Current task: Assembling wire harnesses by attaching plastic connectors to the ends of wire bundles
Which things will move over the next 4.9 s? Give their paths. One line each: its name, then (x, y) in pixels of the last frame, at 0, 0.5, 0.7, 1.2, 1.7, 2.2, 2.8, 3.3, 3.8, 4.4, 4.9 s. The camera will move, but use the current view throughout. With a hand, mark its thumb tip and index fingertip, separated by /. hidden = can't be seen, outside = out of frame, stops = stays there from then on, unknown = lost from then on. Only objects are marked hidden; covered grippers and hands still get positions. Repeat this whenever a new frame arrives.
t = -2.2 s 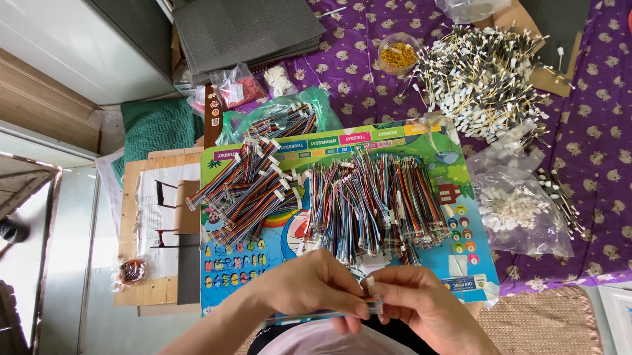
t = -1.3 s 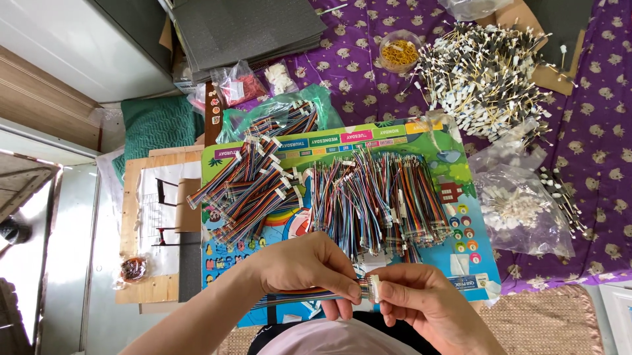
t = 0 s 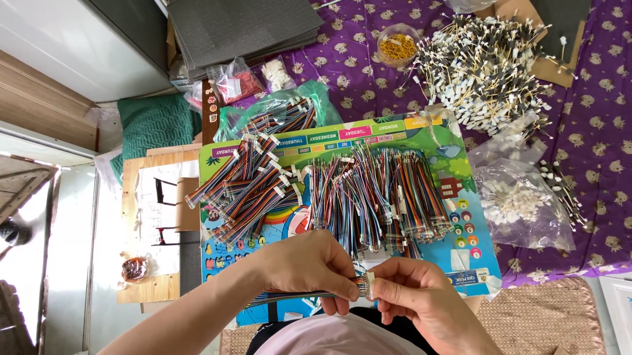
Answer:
multicolored wire bundle: (301, 294) (298, 300) (298, 297) (313, 293) (329, 273) (329, 275) (314, 309) (311, 311) (311, 311) (313, 311) (308, 307)
left hand: (358, 296)/(347, 305) (356, 297)/(349, 308) (356, 292)/(347, 305) (352, 291)/(345, 305) (349, 278)/(338, 286) (352, 258)/(337, 284) (341, 277)/(319, 292) (346, 282)/(329, 292) (345, 281)/(316, 286) (345, 274)/(332, 286) (346, 276)/(339, 289)
right hand: (371, 285)/(368, 285) (365, 290)/(366, 291) (365, 280)/(366, 279) (360, 290)/(362, 291) (370, 276)/(368, 270) (369, 274)/(366, 266) (369, 280)/(366, 275) (370, 281)/(366, 274) (372, 285)/(368, 276) (371, 282)/(366, 276) (367, 283)/(363, 281)

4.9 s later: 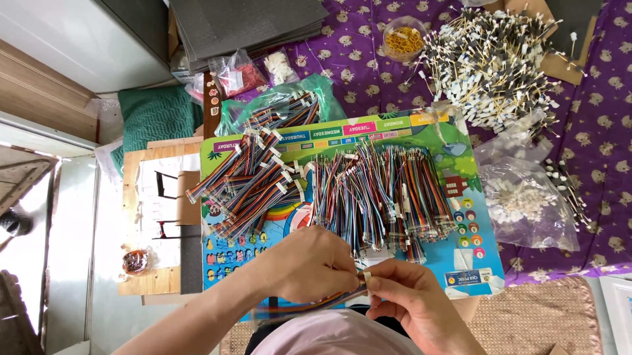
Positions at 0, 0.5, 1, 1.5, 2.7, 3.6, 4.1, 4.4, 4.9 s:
multicolored wire bundle: (311, 307) (315, 262) (316, 267) (316, 277) hidden hidden hidden hidden hidden
white plastic connector: (368, 283) (380, 261) (377, 265) (374, 269) hidden hidden hidden hidden hidden
left hand: (351, 278)/(342, 290) (367, 273)/(364, 271) (354, 272)/(360, 267) (368, 274)/(372, 271) (335, 243)/(337, 218) (320, 295)/(312, 259) (322, 288)/(322, 265) stops
right hand: (371, 284)/(367, 281) (387, 260)/(381, 253) (385, 266)/(376, 258) (379, 269)/(371, 260) (343, 279)/(349, 250) (322, 297)/(326, 260) (338, 280)/(329, 268) (334, 277)/(330, 268) (334, 277)/(329, 273)

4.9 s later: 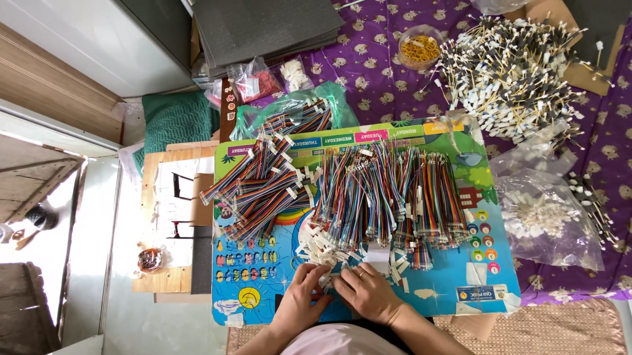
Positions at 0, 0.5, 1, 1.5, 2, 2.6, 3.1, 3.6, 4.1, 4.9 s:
handful of white plastic connectors: (331, 279) (335, 277) (378, 276) (389, 280) (414, 264) (446, 244) (407, 267) (402, 275) (400, 269) (403, 298)
bunch of multicolored wire bundles: (336, 197) (336, 197) (336, 197) (340, 194) (343, 216) (389, 182) (366, 187) stops
multicolored wire bundle: hidden hidden hidden hidden hidden hidden hidden hidden (358, 194) (373, 214)
left hand: (328, 296)/(330, 269) (328, 295)/(333, 267) (371, 232)/(329, 209) (349, 231)/(340, 233) (330, 241)/(325, 253) (387, 216)/(380, 232) (373, 265)/(381, 277) (404, 288)/(393, 248) (345, 220)/(343, 226) (376, 238)/(369, 251)
right hand: (341, 283)/(335, 279) (342, 274)/(337, 270) (374, 255)/(369, 261) (385, 273)/(373, 265) (372, 201)/(367, 200) (442, 217)/(426, 215) (409, 242)/(391, 226) (402, 244)/(391, 247) (389, 248)/(379, 235) (382, 261)/(392, 293)

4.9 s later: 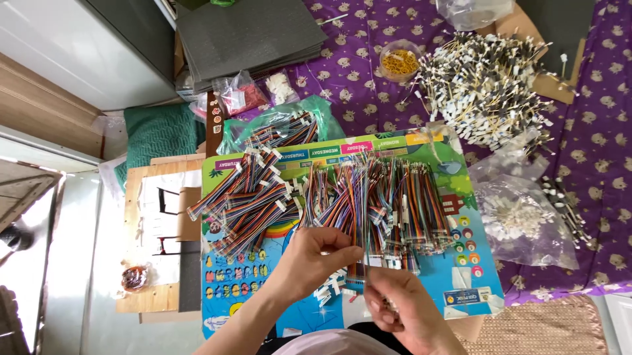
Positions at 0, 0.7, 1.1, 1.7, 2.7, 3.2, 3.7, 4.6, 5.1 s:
handful of white plastic connectors: (390, 308) hidden hidden hidden (398, 284) (396, 289) (396, 291) hidden hidden
multicolored wire bundle: (358, 227) (357, 226) (342, 235) (342, 251) (350, 307) (347, 307) (346, 309) (335, 298) (334, 309)
left hand: (363, 250)/(356, 264) (368, 264)/(342, 283) (354, 237)/(362, 232) (334, 211)/(346, 214) (376, 278)/(373, 289) (377, 274)/(360, 295) (378, 276)/(377, 288) (369, 269)/(372, 279) (376, 278)/(377, 288)
right hand: (369, 273)/(380, 304) (365, 279)/(374, 293) (361, 289)/(356, 298) (365, 303)/(362, 311) (378, 250)/(370, 260) (381, 251)/(397, 289) (375, 255)/(366, 258) stops

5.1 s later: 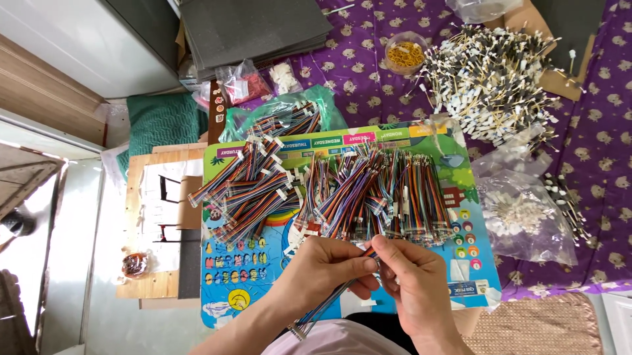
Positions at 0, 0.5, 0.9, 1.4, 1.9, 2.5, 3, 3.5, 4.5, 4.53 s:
handful of white plastic connectors: hidden (397, 273) (399, 299) (397, 310) (408, 309) (411, 314) (405, 310) (406, 306) (396, 290) (396, 290)
multicolored wire bundle: (334, 294) (325, 282) (319, 299) (315, 301) (306, 301) (303, 297) (299, 295) stops
left hand: (376, 264)/(377, 274) (358, 254)/(365, 264) (355, 281)/(360, 292) (357, 297)/(361, 306) (355, 300)/(353, 309) (350, 299)/(349, 312) (352, 297)/(344, 307) (349, 292)/(347, 301) (346, 299)/(341, 306) (346, 300)/(340, 307)
right hand: (379, 241)/(367, 247) (400, 251)/(373, 240) (376, 264)/(358, 255) (366, 290)/(357, 283) (375, 287)/(371, 278) (376, 296)/(371, 290) (371, 286)/(369, 277) (372, 283)/(365, 274) (364, 290)/(361, 287) (364, 289)/(362, 288)

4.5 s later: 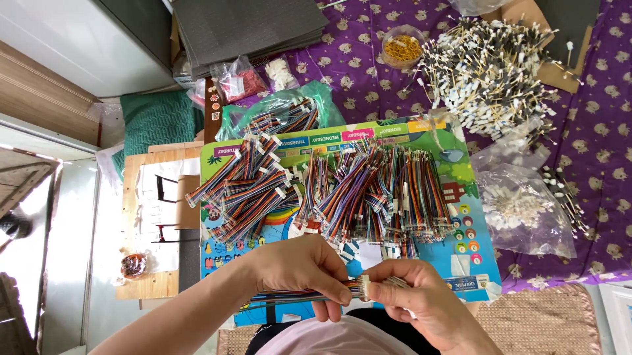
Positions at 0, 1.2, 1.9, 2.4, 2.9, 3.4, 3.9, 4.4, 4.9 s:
handful of white plastic connectors: (399, 289) (400, 284) (397, 287) (392, 286) (385, 280) (392, 286) (373, 289) (386, 315) hidden
multicolored wire bundle: (300, 296) (303, 300) (321, 294) (317, 291) (326, 273) (249, 194) hidden hidden hidden
white plastic connector: (364, 288) (366, 279) (364, 285) (360, 285) (353, 272) (275, 173) hidden hidden hidden
multicolored wire bundle: hidden hidden hidden hidden hidden hidden (332, 211) (347, 237) (352, 236)
left hand: (350, 301)/(343, 308) (357, 293)/(345, 305) (359, 286)/(351, 300) (349, 284)/(338, 306) (344, 278)/(334, 289) (268, 182)/(268, 176) (323, 239)/(322, 255) (359, 261)/(347, 276) (368, 263)/(374, 261)
right hand: (366, 289)/(364, 287) (367, 282)/(372, 280) (363, 287)/(365, 287) (357, 288)/(363, 287) (355, 276)/(356, 271) (385, 252)/(364, 260) (354, 249)/(341, 253) (361, 282)/(348, 295) (353, 289)/(345, 297)

